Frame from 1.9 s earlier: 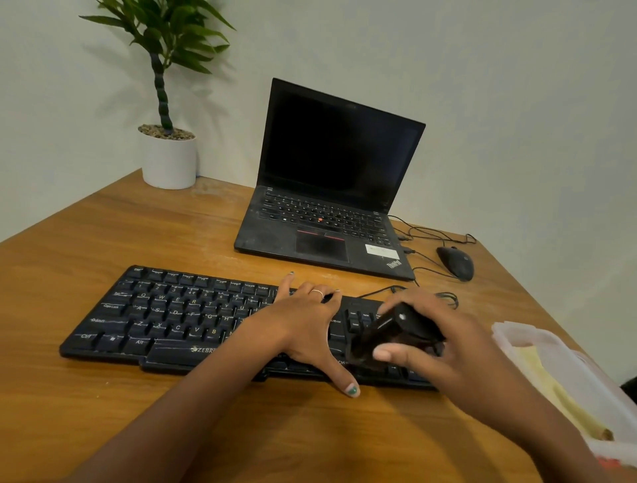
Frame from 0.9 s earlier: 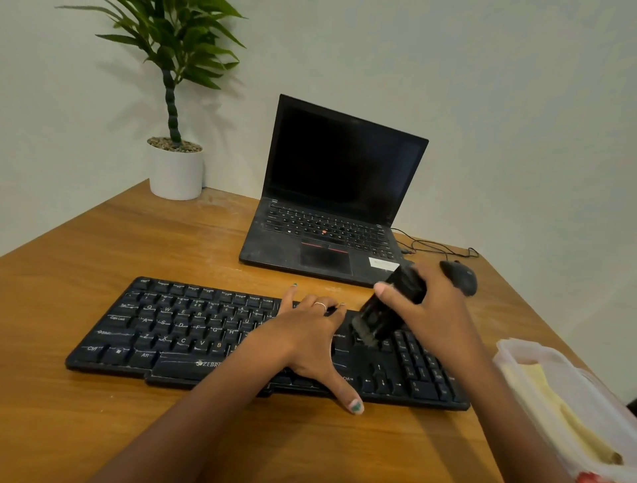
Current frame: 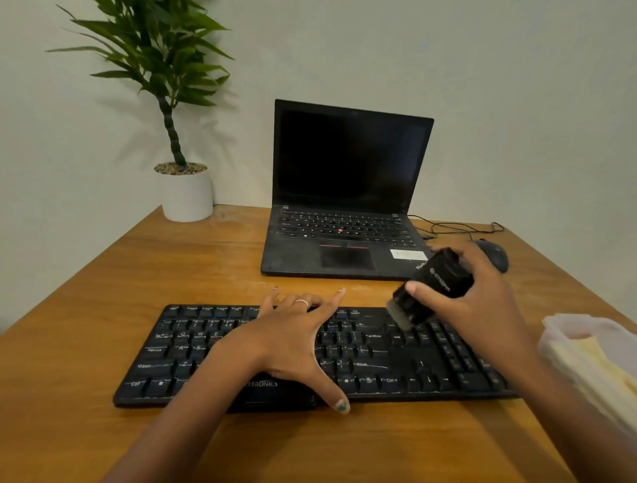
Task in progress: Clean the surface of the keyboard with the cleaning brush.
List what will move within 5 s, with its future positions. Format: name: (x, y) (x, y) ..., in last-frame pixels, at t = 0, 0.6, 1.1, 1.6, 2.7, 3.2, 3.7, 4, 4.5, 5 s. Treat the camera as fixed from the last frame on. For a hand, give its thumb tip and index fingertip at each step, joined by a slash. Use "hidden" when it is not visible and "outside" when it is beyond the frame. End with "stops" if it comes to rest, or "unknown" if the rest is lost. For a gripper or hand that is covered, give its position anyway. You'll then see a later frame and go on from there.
black cleaning brush: (431, 287) (394, 265) (390, 281) (406, 288) (380, 273) (378, 274) (374, 278) (383, 292) (381, 293) (395, 301)
left hand: (346, 401)/(347, 283) (347, 400)/(349, 284) (347, 399)/(346, 281) (312, 295)/(290, 251) (287, 335)/(282, 289) (306, 409)/(310, 281) (307, 414)/(313, 283) (309, 413)/(314, 284) (309, 414)/(316, 287) (310, 418)/(317, 287)
right hand: (409, 286)/(430, 249) (372, 274)/(387, 236) (371, 287)/(382, 242) (385, 298)/(401, 238) (364, 286)/(345, 234) (358, 284)/(355, 229) (355, 280)/(364, 232) (361, 294)/(369, 248) (360, 290)/(375, 240) (373, 299)/(392, 249)

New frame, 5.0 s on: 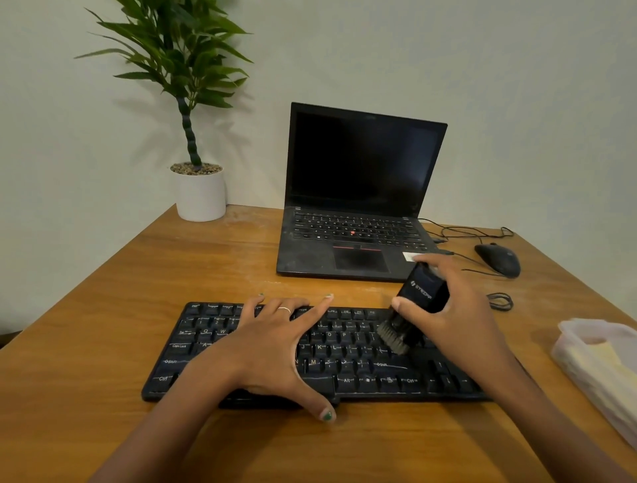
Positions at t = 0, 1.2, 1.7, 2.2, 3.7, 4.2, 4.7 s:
black cleaning brush: (416, 303) (425, 309) (424, 311) (426, 321) (436, 338) (422, 345) (418, 359)
right hand: (394, 300)/(413, 252) (398, 311)/(412, 260) (397, 316)/(413, 265) (401, 319)/(417, 270) (405, 341)/(422, 289) (389, 349)/(399, 290) (379, 364)/(391, 304)

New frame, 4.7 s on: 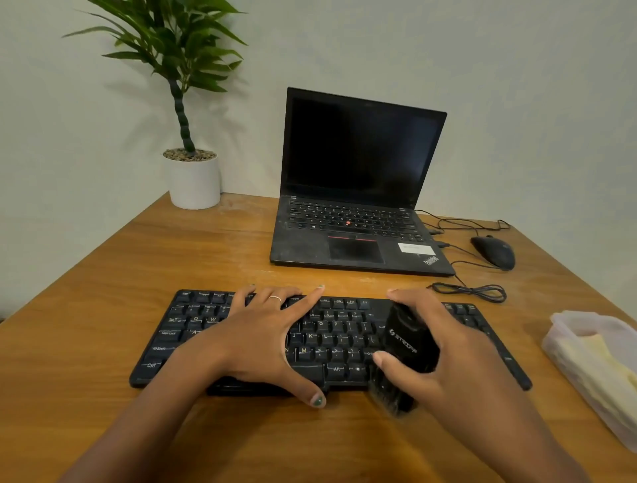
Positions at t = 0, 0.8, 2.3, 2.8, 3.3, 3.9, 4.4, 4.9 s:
black cleaning brush: (407, 349) (406, 335) (399, 324) (402, 325) (410, 314) (406, 320) (395, 314) (407, 299)
right hand: (368, 353)/(381, 294) (374, 335)/(391, 278) (369, 325)/(379, 270) (375, 323)/(390, 270) (384, 317)/(401, 265) (381, 320)/(396, 269) (371, 317)/(385, 264) (376, 311)/(392, 253)

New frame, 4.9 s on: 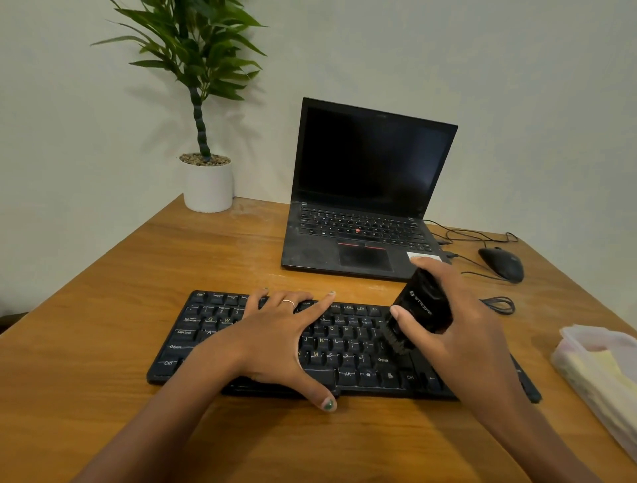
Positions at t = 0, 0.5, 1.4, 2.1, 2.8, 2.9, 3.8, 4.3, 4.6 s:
black cleaning brush: (420, 307) (412, 311) (408, 305) (402, 301) (403, 296) stops
right hand: (389, 318)/(407, 261) (386, 315)/(397, 261) (386, 305)/(403, 255) (379, 303)/(390, 251) (381, 300)/(390, 249) stops

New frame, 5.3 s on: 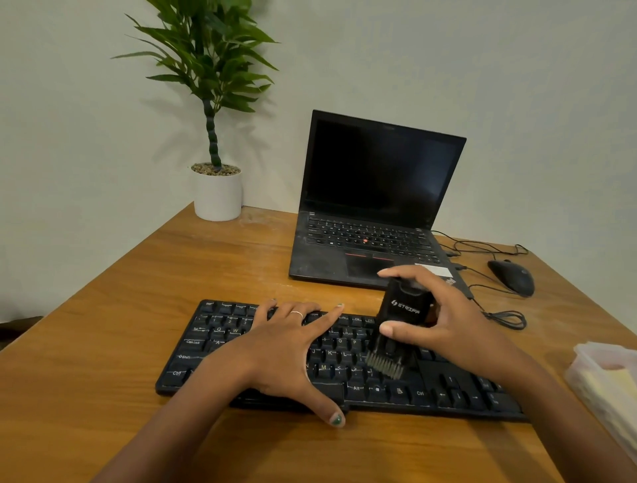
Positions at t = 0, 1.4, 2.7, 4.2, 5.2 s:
black cleaning brush: (400, 321) (398, 288) (380, 295) (392, 303) (393, 311)
right hand: (384, 323)/(384, 270) (381, 291)/(389, 245) (362, 289)/(372, 247) (367, 308)/(372, 258) (368, 315)/(370, 263)

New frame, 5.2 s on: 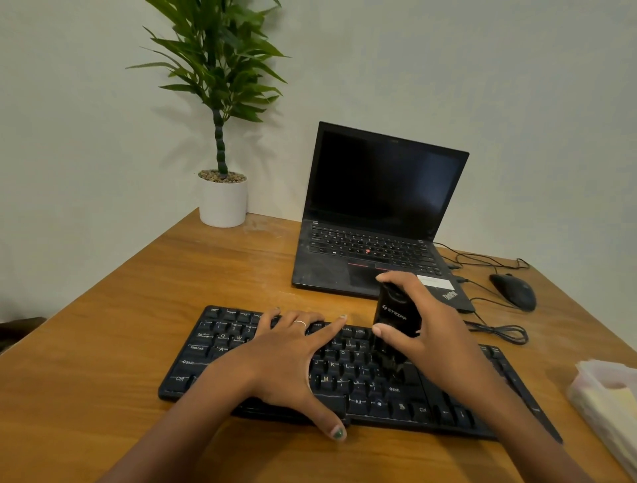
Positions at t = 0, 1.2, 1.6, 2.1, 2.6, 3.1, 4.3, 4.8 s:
black cleaning brush: (396, 323) (405, 341) (394, 351) (407, 353) (407, 367) (418, 367) (379, 363) (392, 343)
right hand: (371, 326)/(374, 274) (376, 347)/(384, 287) (365, 356)/(371, 298) (374, 356)/(382, 295) (385, 383)/(384, 316) (391, 376)/(385, 317) (355, 376)/(353, 311) (365, 354)/(366, 294)

